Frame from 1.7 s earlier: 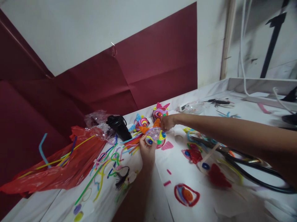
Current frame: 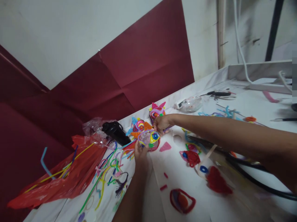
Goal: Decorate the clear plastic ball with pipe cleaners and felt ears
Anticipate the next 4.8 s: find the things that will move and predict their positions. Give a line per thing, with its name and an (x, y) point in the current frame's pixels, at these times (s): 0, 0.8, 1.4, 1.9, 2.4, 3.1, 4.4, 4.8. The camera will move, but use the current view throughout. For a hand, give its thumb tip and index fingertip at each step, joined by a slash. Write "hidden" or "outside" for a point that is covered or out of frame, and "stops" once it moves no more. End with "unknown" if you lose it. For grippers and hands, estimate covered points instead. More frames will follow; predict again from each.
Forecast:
light purple pipe cleaner: (149, 130) (149, 131) (149, 131) (149, 131) (149, 131) (149, 131) (149, 131) (144, 126)
right hand: (158, 139)/(156, 133) (162, 135)/(158, 134) (161, 135)/(160, 135) (159, 135)/(160, 135) (156, 132)/(157, 133) (156, 129)/(152, 131) (154, 130)/(153, 130) (149, 125)/(147, 126)

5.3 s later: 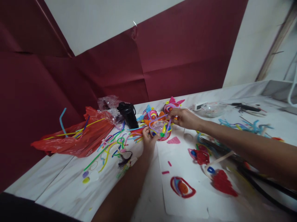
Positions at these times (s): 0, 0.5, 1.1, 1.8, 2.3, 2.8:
clear plastic ball with blue eyes and orange ears: (160, 129) (161, 129) (160, 129) (160, 129) (161, 135) (160, 139)
light purple pipe cleaner: (166, 115) (169, 115) (167, 116) (170, 114) (173, 117) (169, 122)
left hand: (158, 134)/(149, 127) (158, 133)/(150, 127) (159, 133)/(152, 127) (160, 133)/(155, 125) (160, 138)/(159, 136) (159, 142)/(155, 132)
right hand: (172, 120)/(168, 121) (177, 121)/(176, 115) (173, 132)/(171, 123) (175, 133)/(172, 124) (180, 140)/(175, 128) (176, 141)/(177, 135)

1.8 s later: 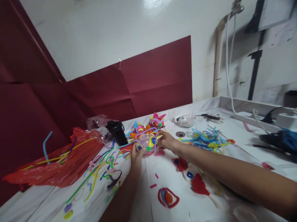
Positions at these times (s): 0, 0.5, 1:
clear plastic ball with blue eyes and orange ears: (146, 144) (146, 149) (146, 153)
light purple pipe cleaner: (153, 129) (154, 132) (152, 137)
left hand: (145, 147)/(142, 140) (146, 152)/(145, 150) (145, 155)/(141, 147)
right hand: (158, 146)/(155, 137) (161, 151)/(157, 142) (158, 153)/(159, 147)

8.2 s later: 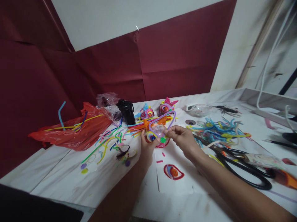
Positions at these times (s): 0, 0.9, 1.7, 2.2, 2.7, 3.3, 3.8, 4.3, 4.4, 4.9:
right hand: (161, 131)/(168, 134) (168, 130)/(173, 133) (162, 134)/(167, 136) (162, 134)/(169, 139) (161, 134)/(170, 139) (165, 134)/(173, 136) (168, 135)/(171, 136) (167, 136)/(170, 136) (166, 136)/(169, 136) (163, 137)/(167, 137)

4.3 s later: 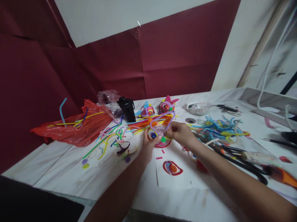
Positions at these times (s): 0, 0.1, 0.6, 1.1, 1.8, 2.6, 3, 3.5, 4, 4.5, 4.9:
light purple pipe cleaner: (169, 113) (169, 113) (168, 114) (169, 117) (164, 120) (158, 128) (157, 128) hidden hidden hidden hidden
left hand: (161, 135)/(152, 127) (161, 136)/(151, 127) (162, 138)/(149, 126) (161, 138)/(148, 125) (162, 139)/(149, 125) stops
right hand: (167, 133)/(170, 133) (166, 133)/(169, 133) (163, 135)/(167, 134) (163, 131)/(171, 132) (167, 122)/(166, 123) (162, 128)/(159, 127) (162, 128)/(158, 128) stops

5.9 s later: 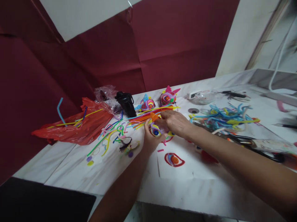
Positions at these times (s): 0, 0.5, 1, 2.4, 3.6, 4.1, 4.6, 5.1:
light purple pipe cleaner: hidden hidden (163, 119) (173, 116) (165, 121) (162, 122) stops
left hand: (167, 135)/(151, 120) (165, 136)/(155, 122) (164, 135)/(157, 124) (162, 133)/(155, 124) stops
right hand: (161, 124)/(159, 125) (160, 124)/(157, 124) (164, 116)/(163, 117) (177, 117)/(172, 114) (171, 122)/(166, 121) (172, 125)/(163, 121) (171, 125)/(162, 122) (168, 123)/(161, 123)

